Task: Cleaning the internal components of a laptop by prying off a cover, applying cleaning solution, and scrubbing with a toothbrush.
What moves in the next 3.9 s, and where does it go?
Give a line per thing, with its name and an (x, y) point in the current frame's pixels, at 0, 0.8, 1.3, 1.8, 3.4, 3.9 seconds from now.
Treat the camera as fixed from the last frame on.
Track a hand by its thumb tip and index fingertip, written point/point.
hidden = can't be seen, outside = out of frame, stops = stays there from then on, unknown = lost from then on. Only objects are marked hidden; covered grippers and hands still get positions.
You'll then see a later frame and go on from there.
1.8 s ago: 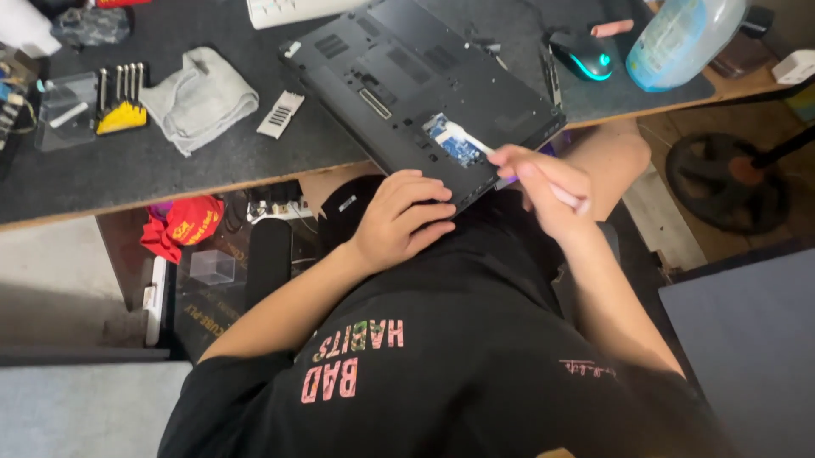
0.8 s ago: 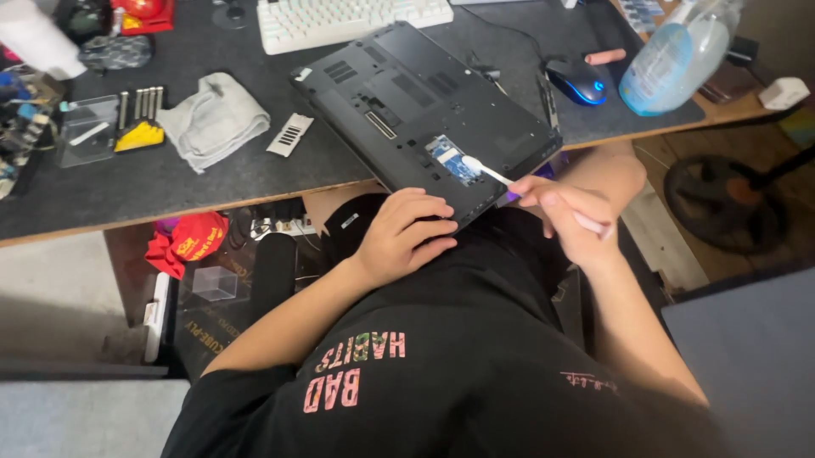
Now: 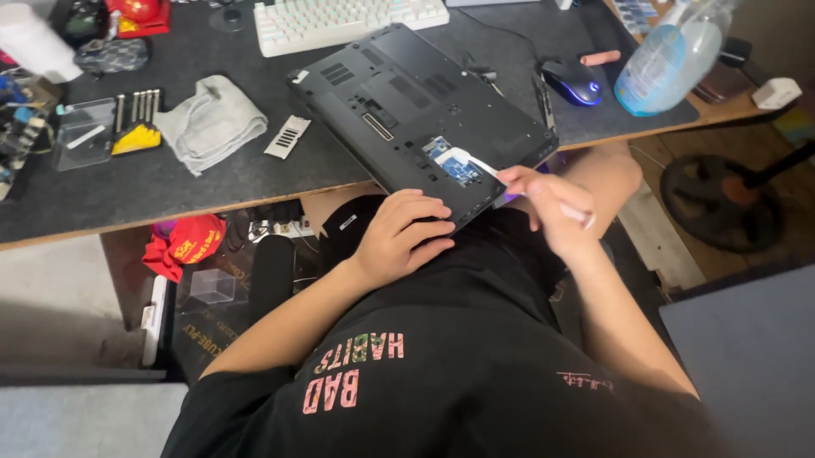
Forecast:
white and pink toothbrush: (521, 187) (498, 185) (484, 189) (499, 182) (496, 174) (463, 189)
left hand: (454, 241)/(454, 226) (456, 241)/(455, 226) (456, 241)/(456, 225) (456, 241)/(455, 226) outside outside
right hand: (528, 182)/(505, 192) (497, 184)/(480, 177) (482, 190)/(467, 182) (493, 180)/(479, 176) (501, 169)/(480, 171) (463, 190)/(447, 185)

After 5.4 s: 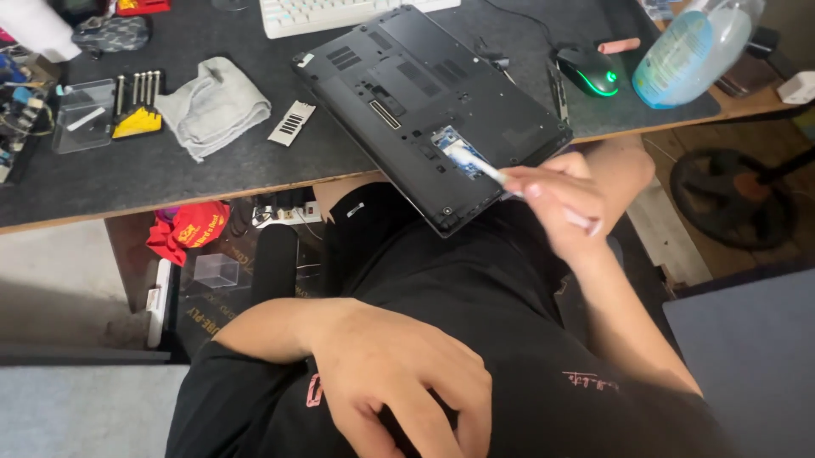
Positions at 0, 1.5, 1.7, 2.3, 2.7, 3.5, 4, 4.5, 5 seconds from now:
white and pink toothbrush: (522, 190) (511, 189) (511, 189) (509, 187) (524, 182) (524, 177) (515, 183) (523, 177) (501, 170)
left hand: outside outside outside outside outside outside (460, 411)/(509, 418) (372, 298)/(403, 309) (384, 313)/(409, 323)
right hand: (529, 185)/(506, 189) (517, 189)/(497, 193) (519, 189)/(497, 191) (519, 186)/(497, 189) (535, 173)/(507, 178) (537, 171)/(515, 174) (514, 181)/(498, 175) (529, 170)/(508, 170) (501, 170)/(486, 163)

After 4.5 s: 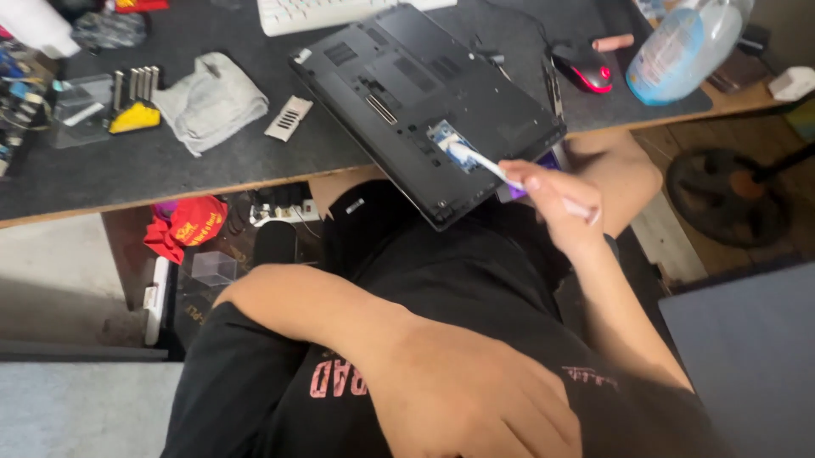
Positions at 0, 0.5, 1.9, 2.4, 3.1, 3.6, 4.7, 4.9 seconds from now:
white and pink toothbrush: (520, 182) (498, 174) (489, 174) (460, 173) (472, 183) (502, 164) (490, 170) (480, 177)
left hand: (369, 300)/(399, 312) (381, 316)/(405, 326) outside/(492, 441) outside (468, 260)/(456, 251) (411, 190)/(408, 172) stops
right hand: (526, 175)/(505, 174) (498, 175)/(483, 167) (488, 175)/(469, 170) (456, 175)/(442, 172) (464, 186)/(452, 180) (504, 159)/(487, 155) (487, 176)/(474, 161) (476, 181)/(463, 168)

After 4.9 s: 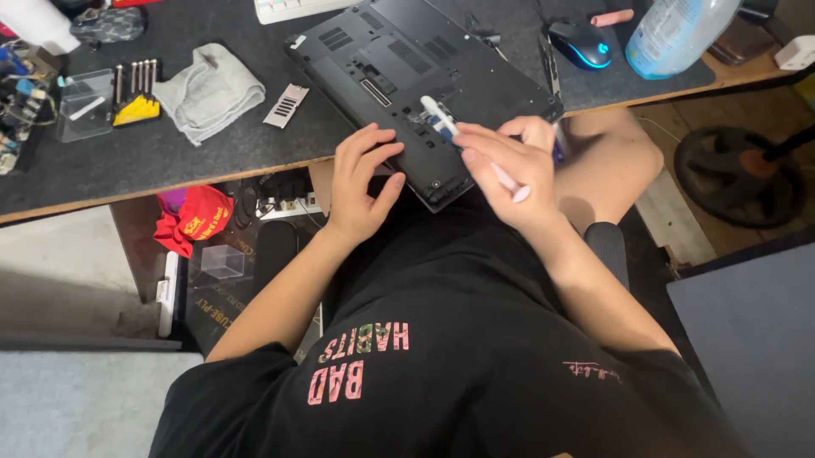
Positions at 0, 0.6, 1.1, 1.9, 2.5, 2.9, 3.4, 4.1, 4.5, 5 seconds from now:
white and pink toothbrush: (474, 149) (491, 157) (484, 160) (484, 154) (482, 147) (488, 155) (512, 150) stops
left hand: (403, 172)/(401, 145) (415, 200)/(397, 147) (351, 163)/(371, 163) (325, 126)/(343, 124) (326, 131)/(347, 127) stops
right hand: (470, 153)/(456, 141) (492, 158)/(480, 146) (479, 163)/(470, 149) (478, 154)/(465, 146) (477, 151)/(465, 144) (485, 160)/(471, 154) (509, 152)/(492, 145) (501, 157)/(487, 148) (502, 158)/(487, 149) (509, 152)/(494, 144)

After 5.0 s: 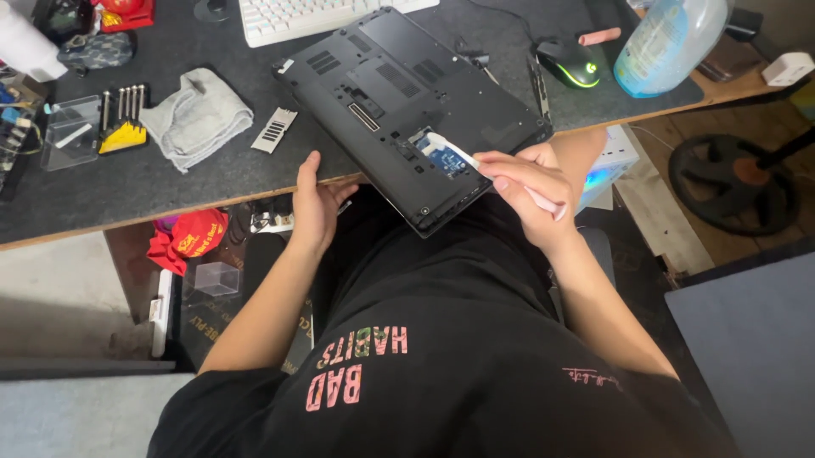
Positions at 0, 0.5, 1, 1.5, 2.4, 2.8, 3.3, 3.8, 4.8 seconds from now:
white and pink toothbrush: (494, 174) (492, 176) (478, 175) (461, 180) (478, 169) (485, 172) (483, 169) (489, 168) (489, 166)
right hand: (496, 177)/(480, 168) (489, 176)/(477, 168) (478, 177)/(464, 172) (456, 183)/(445, 178) (478, 167)/(461, 167) (481, 165)/(465, 168) (481, 167)/(465, 169) (488, 163)/(471, 163) (488, 160)/(473, 162)

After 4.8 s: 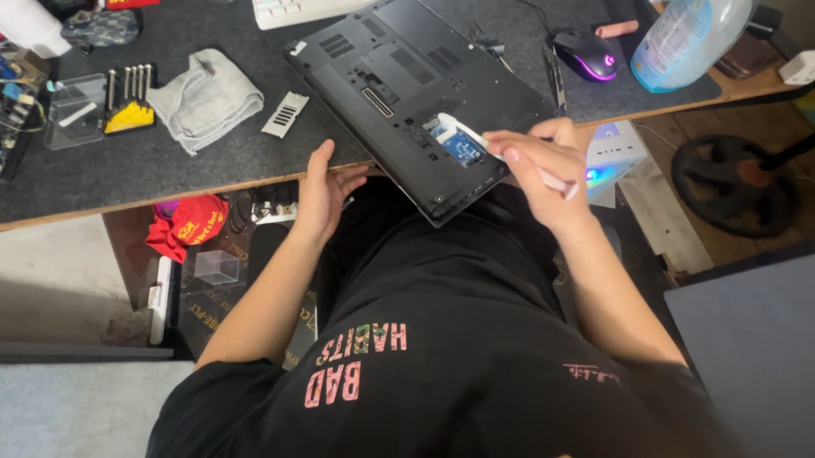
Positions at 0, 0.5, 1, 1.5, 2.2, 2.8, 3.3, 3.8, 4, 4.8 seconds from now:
white and pink toothbrush: (507, 155) (475, 165) (503, 155) (489, 160) (488, 162) (499, 165) (485, 158) (497, 172) (492, 166) (505, 169)
right hand: (507, 149)/(490, 151) (471, 169)/(459, 169) (503, 150)/(487, 150) (487, 155)/(473, 157) (487, 160)/(473, 160) (497, 165)/(481, 166) (474, 162)/(464, 156) (498, 171)/(480, 169) (491, 163)/(473, 161) (500, 174)/(486, 166)

